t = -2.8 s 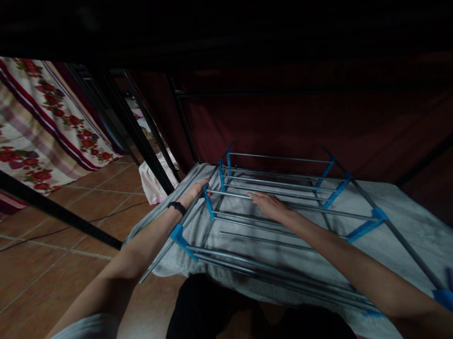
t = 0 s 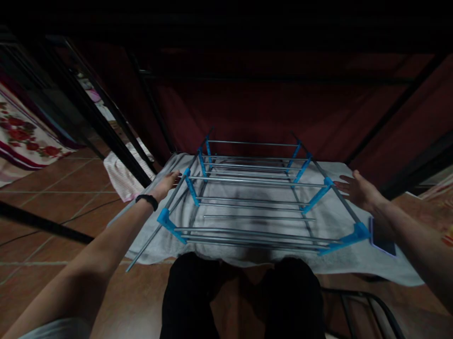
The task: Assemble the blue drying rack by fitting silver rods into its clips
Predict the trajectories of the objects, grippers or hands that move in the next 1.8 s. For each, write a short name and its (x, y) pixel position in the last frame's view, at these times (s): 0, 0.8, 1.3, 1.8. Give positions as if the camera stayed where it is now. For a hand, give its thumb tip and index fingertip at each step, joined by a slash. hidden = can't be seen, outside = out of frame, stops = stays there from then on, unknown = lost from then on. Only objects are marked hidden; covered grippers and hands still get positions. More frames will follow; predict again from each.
blue and silver drying rack: (255, 198) (255, 201) (248, 196) (244, 195)
left hand: (179, 172)/(183, 178) (187, 165)/(196, 173) (189, 164)/(196, 174) (183, 161)/(194, 168)
right hand: (353, 173)/(336, 178) (330, 175)/(318, 178) (332, 173)/(319, 178) (336, 171)/(321, 176)

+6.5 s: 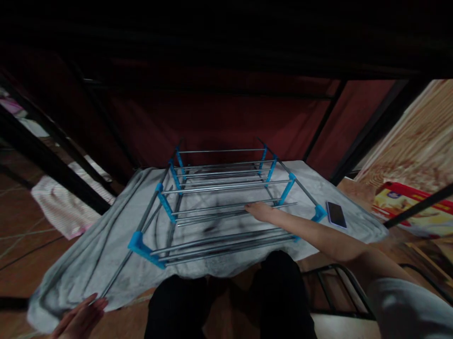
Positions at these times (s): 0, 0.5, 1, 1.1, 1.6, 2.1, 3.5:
silver rod: (239, 213) (220, 211) (215, 216) (215, 215) (225, 215) (226, 214) (226, 209)
right hand: (252, 210)/(246, 211) (243, 211)/(236, 210) (233, 209)/(228, 209) (235, 209)/(231, 209) (242, 207)/(238, 206) (242, 209)/(238, 209) (240, 205)/(237, 205)

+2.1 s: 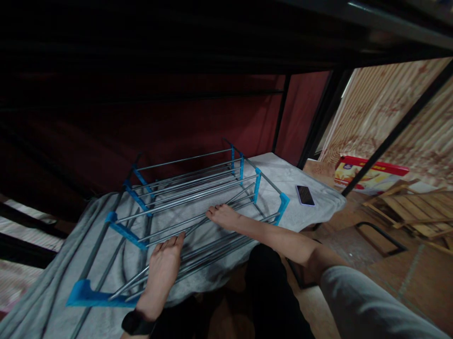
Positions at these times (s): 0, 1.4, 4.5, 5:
silver rod: (198, 226) (200, 221) hidden (198, 214)
left hand: (174, 249)/(184, 234) (173, 236)/(181, 229) unknown

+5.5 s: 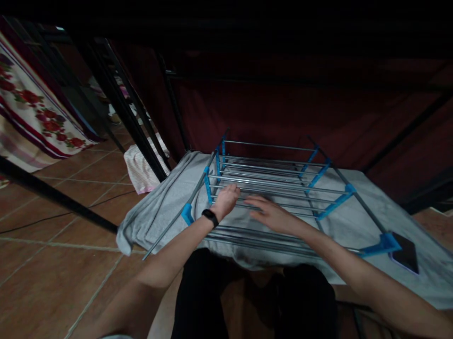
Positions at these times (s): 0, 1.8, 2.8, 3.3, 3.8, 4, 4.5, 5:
silver rod: (178, 217) (178, 217) hidden hidden (250, 268) (254, 257) (261, 242) (264, 235)
left hand: (236, 197)/(240, 195) (231, 203)/(228, 200) unknown
right hand: (248, 214)/(242, 204) (291, 275)/(280, 271) (268, 295)/(260, 291) (267, 297)/(257, 289) (326, 275)/(314, 265) (334, 263)/(329, 260) (335, 245)/(331, 246) (340, 242)/(338, 243)

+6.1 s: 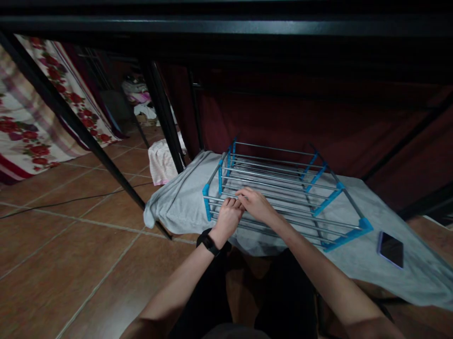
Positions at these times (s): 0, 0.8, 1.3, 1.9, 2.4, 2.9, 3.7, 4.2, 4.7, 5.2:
blue and silver drying rack: (273, 193) (270, 193) (271, 186) (271, 186) (262, 185) (263, 187) (272, 191) (274, 192) (274, 192) (269, 191)
silver rod: (276, 209) (279, 211) (276, 201) (265, 201) (257, 207) (257, 211) (273, 211) (280, 211) stops
left hand: (241, 210)/(243, 208) (238, 225)/(244, 224) (243, 195)/(244, 192) (286, 208)/(286, 207) (281, 209)/(286, 212) (288, 212)/(285, 215) (286, 214)/(288, 214) (289, 222)/(298, 216) (203, 212)/(204, 206) (206, 200)/(210, 191)
right hand: (241, 196)/(234, 196) (206, 201)/(209, 199) unknown

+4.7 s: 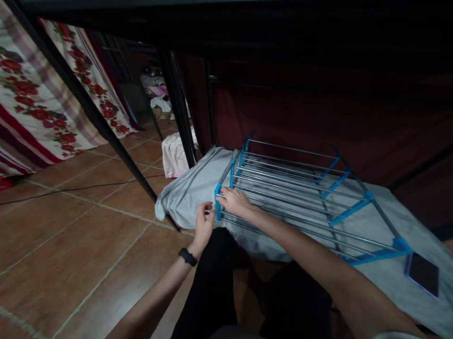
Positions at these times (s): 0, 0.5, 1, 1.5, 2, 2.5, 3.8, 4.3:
left hand: (213, 212)/(215, 205) (218, 199)/(222, 190) (222, 197)/(225, 187) (222, 197)/(222, 186) (223, 198)/(222, 188) (223, 198)/(223, 189) (211, 180)/(217, 176) (222, 172)/(226, 175)
right hand: (217, 197)/(221, 195) (219, 196)/(221, 195) (222, 197)/(221, 197) (225, 198)/(221, 199) (224, 199)/(222, 201) (224, 199)/(222, 202) (319, 190)/(318, 180) (385, 213)/(389, 209)

